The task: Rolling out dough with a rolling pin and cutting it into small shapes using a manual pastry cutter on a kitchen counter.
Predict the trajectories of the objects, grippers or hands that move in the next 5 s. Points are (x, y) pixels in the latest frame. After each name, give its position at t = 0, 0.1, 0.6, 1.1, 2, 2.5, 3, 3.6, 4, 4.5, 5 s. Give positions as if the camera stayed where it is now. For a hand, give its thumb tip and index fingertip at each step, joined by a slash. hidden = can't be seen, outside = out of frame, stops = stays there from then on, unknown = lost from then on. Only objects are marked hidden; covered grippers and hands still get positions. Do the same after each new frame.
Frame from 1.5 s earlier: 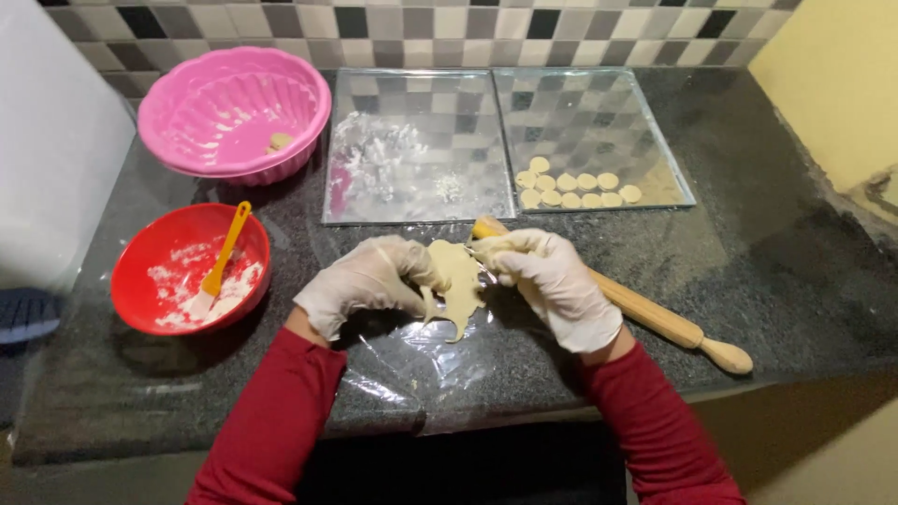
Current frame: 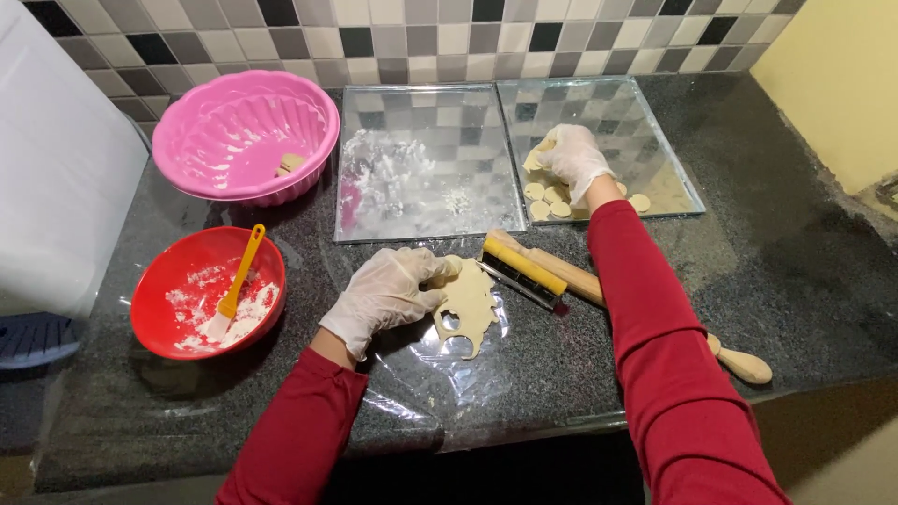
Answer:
flat sheet of dough: (464, 302) (465, 301) (466, 301) (465, 300) (440, 296) (447, 299) (455, 333) stops
yellow-handled metal pastry cutter: (522, 272) (522, 272) (522, 272) (522, 272) (504, 253) (512, 252) (517, 283) (467, 301) (465, 302) (462, 300) (458, 300)
small dough round: (535, 160) (532, 169) (528, 177) stops
left hand: (448, 295)/(446, 281) (448, 297)/(443, 282) (444, 298)/(447, 279) (443, 296)/(444, 279) (414, 284)/(427, 269) (443, 293)/(432, 284) (449, 272)/(453, 261) (447, 291)/(441, 288) (444, 287)/(439, 287) (466, 297)/(464, 286) (465, 304)/(457, 284)
right hand: (532, 165)/(532, 156) (529, 177)/(528, 173) (562, 187)/(568, 176) (549, 182)/(553, 180) (503, 248)/(503, 214) (508, 240)/(514, 211) (510, 278)/(499, 248) (478, 300)/(464, 280) (477, 306)/(472, 289) (485, 308)/(488, 296) (475, 308)/(483, 302)

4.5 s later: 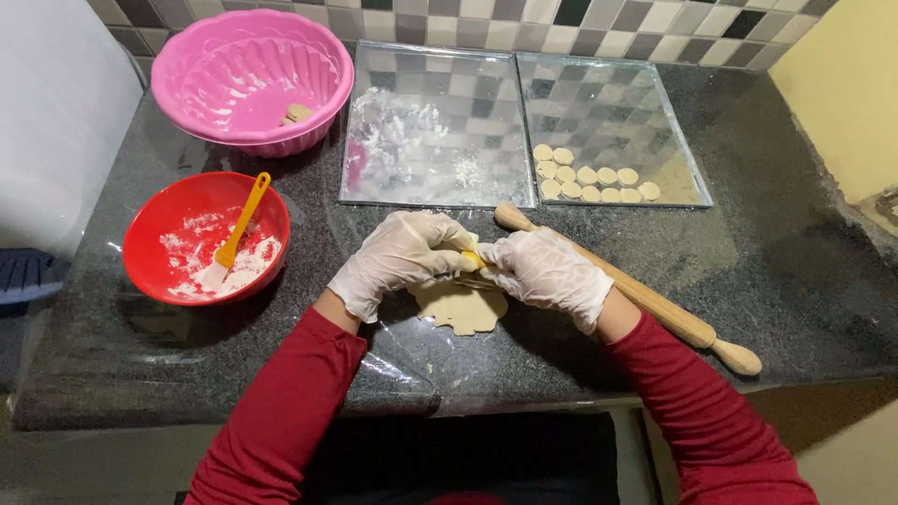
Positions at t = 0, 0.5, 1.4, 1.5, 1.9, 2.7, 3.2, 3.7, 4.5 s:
flat sheet of dough: (460, 303) (460, 303) (471, 303) (469, 303) (464, 298) (465, 276) (455, 265) (446, 268) (450, 271)
yellow-handled metal pastry cutter: (474, 264) (469, 265) (494, 260) (497, 257) (507, 230) (492, 219) stops
left hand: (474, 264)/(472, 253) (471, 272)/(465, 251) (461, 306)/(461, 261) (459, 304)/(460, 262) (454, 284)/(462, 250) (468, 240)/(461, 216) (460, 261)/(465, 219) (458, 260)/(458, 221) (444, 232)/(445, 209)
right hand: (487, 279)/(492, 267) (478, 279)/(487, 273) (481, 264)/(494, 281) (485, 252)/(484, 265) (498, 228)/(493, 237) (467, 272)/(469, 264) (455, 240)/(455, 208) (459, 255)/(468, 251) (452, 263)/(462, 251)

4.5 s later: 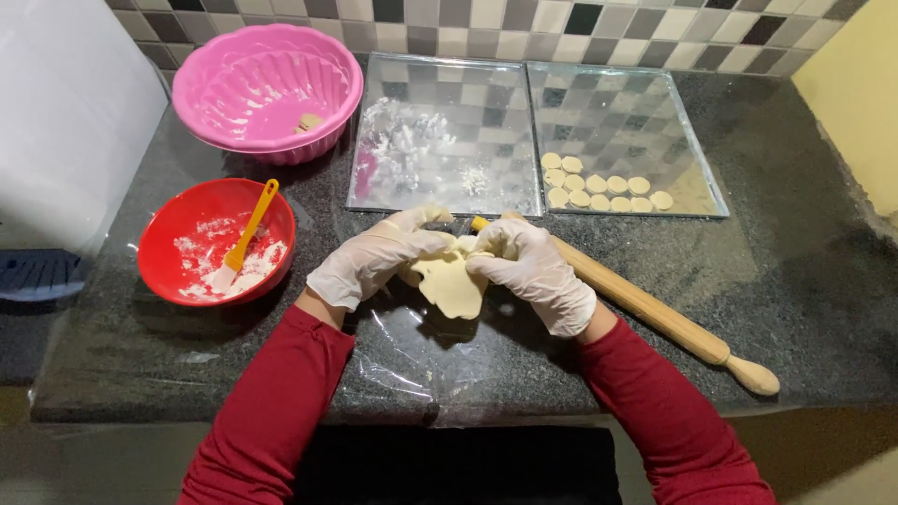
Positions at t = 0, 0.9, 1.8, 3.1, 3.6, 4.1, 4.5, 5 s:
flat sheet of dough: (452, 281) (438, 263) (441, 261) (443, 266) (441, 276) (438, 284) stops
left hand: (447, 242)/(451, 218) (451, 248)/(437, 193) (461, 248)/(453, 199) (471, 275)/(455, 200) (468, 291)/(467, 204) (462, 286)/(457, 223) (462, 235)/(457, 237) (450, 304)/(443, 295)
right hand: (455, 272)/(466, 260) (456, 269)/(453, 253) (463, 273)/(458, 262) (464, 273)/(461, 253) (507, 217)/(499, 208) (488, 245)/(483, 219) (464, 258)/(461, 230) (453, 312)/(458, 302)

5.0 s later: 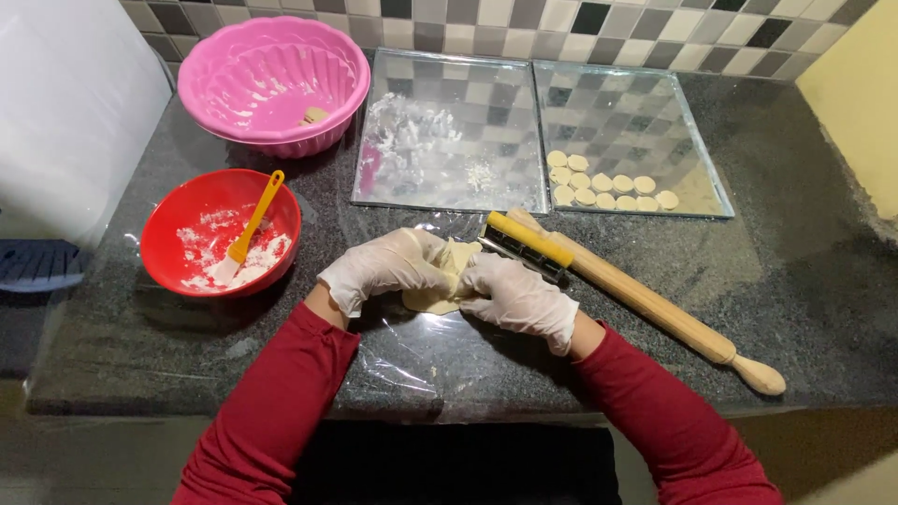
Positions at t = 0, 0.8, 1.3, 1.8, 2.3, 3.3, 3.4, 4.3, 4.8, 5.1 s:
flat sheet of dough: (441, 279) (439, 284) (443, 281) (446, 279) (448, 281) (450, 280) (448, 280) (455, 281) stops
left hand: (455, 300)/(448, 292) (458, 247)/(451, 264) (479, 221)/(483, 220) (484, 225)/(482, 224) (488, 240)/(487, 226) (486, 231)/(480, 241) (479, 222)/(476, 233) (484, 214)/(486, 213) (493, 232)/(492, 227) (491, 218)/(491, 217)
right hand: (457, 309)/(461, 300) (468, 271)/(466, 261) (488, 251)/(478, 233) (481, 241)/(485, 217) (483, 238)/(496, 219) (502, 217)/(502, 209) (491, 221)/(490, 207) (481, 234)/(489, 224) (480, 231)/(486, 232) (482, 220)/(476, 223)

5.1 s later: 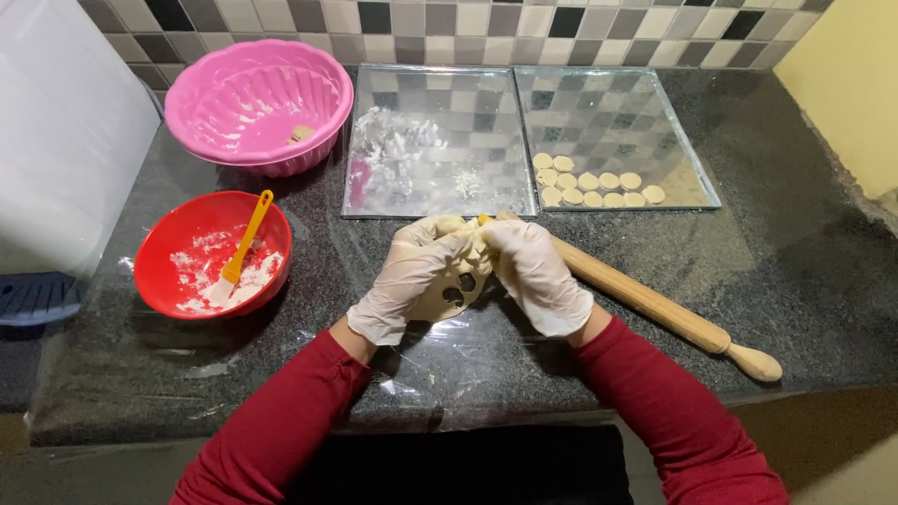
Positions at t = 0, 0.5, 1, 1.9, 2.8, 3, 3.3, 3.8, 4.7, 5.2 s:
left hand: (478, 226)/(478, 225) (471, 228)/(470, 223) (476, 241)/(473, 239) (476, 242)/(471, 231) (435, 246)/(440, 254) (484, 259)/(479, 220) (479, 250)/(476, 218) (467, 229)/(461, 218) (470, 238)/(468, 244) (475, 248)/(469, 240)
right hand: (468, 229)/(462, 232) (475, 235)/(475, 227) (467, 246)/(472, 236) (474, 243)/(476, 227) (473, 232)/(479, 224) (478, 234)/(481, 226) (480, 235)/(485, 228) (470, 243)/(480, 228) (470, 241)/(473, 229) (467, 238)/(474, 222)

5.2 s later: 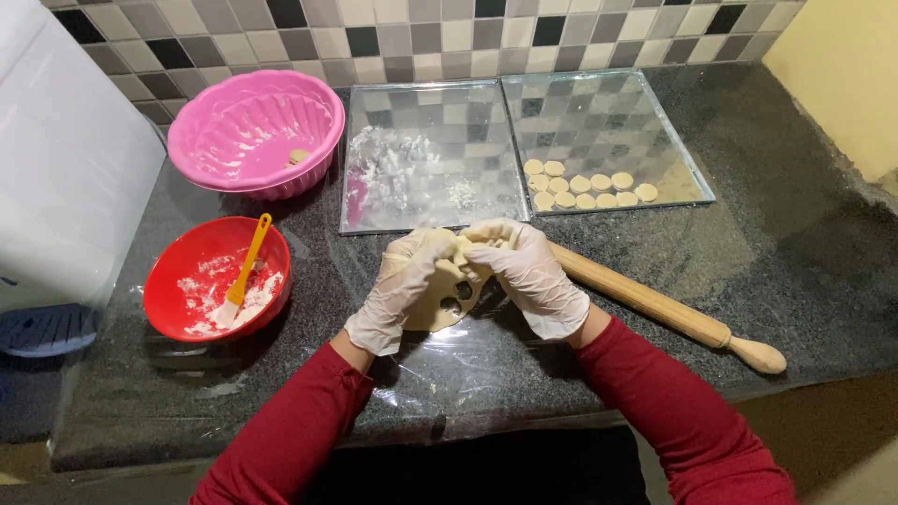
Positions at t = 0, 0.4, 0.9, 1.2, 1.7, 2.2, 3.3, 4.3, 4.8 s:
flat sheet of dough: (445, 292) (447, 297) (446, 303) (447, 301) (438, 299) (439, 299) (436, 313) (449, 315) (449, 315)
yellow-handled metal pastry cutter: (479, 230) (479, 230) (479, 230) (479, 230) (479, 230) (485, 258) (470, 240) (449, 284) (463, 279)
small dough round: (467, 247) (474, 244) (584, 156) (579, 170) stops
left hand: (467, 258)/(461, 250) (480, 264)/(473, 248) (465, 256)/(472, 236) (466, 260)/(473, 237) (447, 250)/(449, 240) (446, 276)/(442, 274) (456, 287)/(462, 280) (481, 283)/(480, 253) (482, 277)/(485, 250)
right hand: (457, 248)/(464, 232) (467, 243)/(475, 230) (589, 157)/(588, 148) (581, 168)/(577, 163) (562, 158)/(552, 133) (495, 265)/(499, 249) (504, 225)/(495, 184) (475, 283)/(456, 264) (486, 284)/(472, 266)

